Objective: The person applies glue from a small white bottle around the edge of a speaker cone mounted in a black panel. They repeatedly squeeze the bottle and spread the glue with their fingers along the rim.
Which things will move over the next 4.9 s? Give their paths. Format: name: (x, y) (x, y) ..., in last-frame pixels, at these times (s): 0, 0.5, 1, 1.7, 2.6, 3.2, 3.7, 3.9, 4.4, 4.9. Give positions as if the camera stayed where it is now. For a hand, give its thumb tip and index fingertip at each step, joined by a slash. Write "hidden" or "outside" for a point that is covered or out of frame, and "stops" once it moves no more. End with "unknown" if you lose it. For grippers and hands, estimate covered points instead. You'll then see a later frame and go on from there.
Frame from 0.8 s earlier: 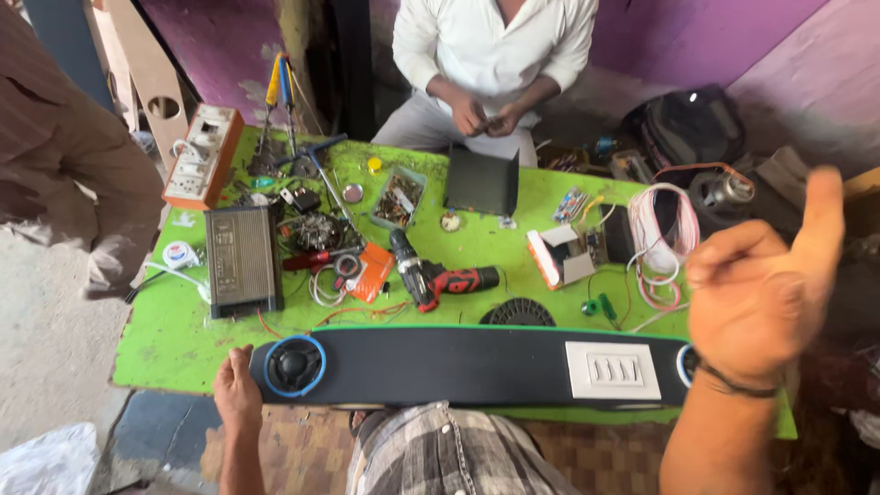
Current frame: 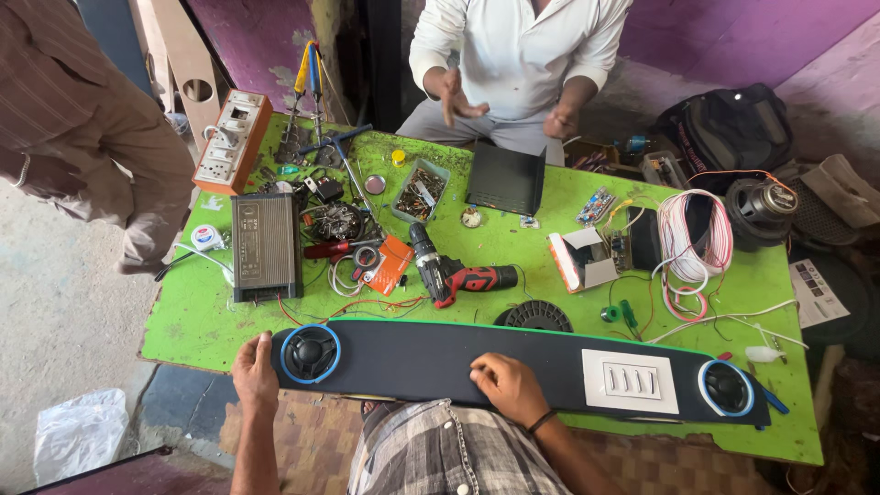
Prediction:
left hand: (264, 323)/(273, 323) (272, 373)/(252, 374) (386, 407)/(317, 396) (370, 399)/(315, 389) (372, 410)/(311, 392) (368, 411)/(346, 393) (325, 400)/(325, 405) (325, 400)/(322, 406) (378, 432)/(313, 399) (370, 422)/(313, 394)

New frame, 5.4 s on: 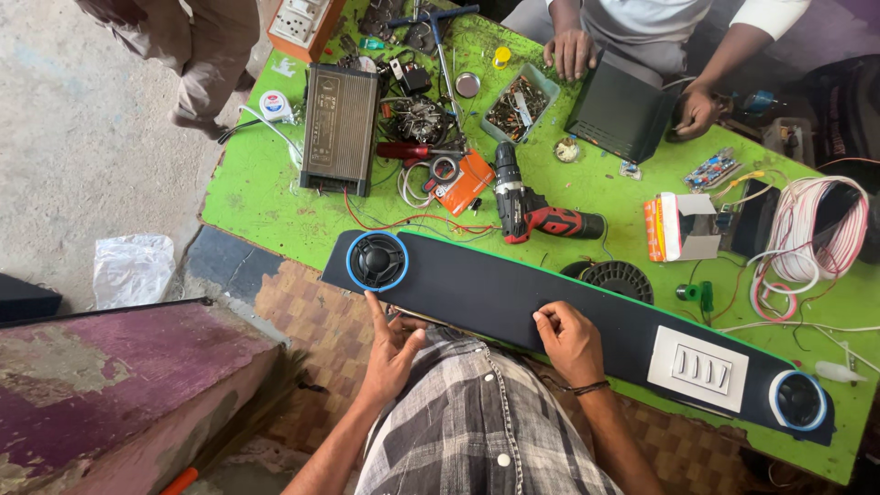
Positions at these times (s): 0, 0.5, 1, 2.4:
left hand: (417, 330)/(363, 294) (424, 332)/(369, 292) (428, 341)/(368, 294) (376, 359)/(368, 293)

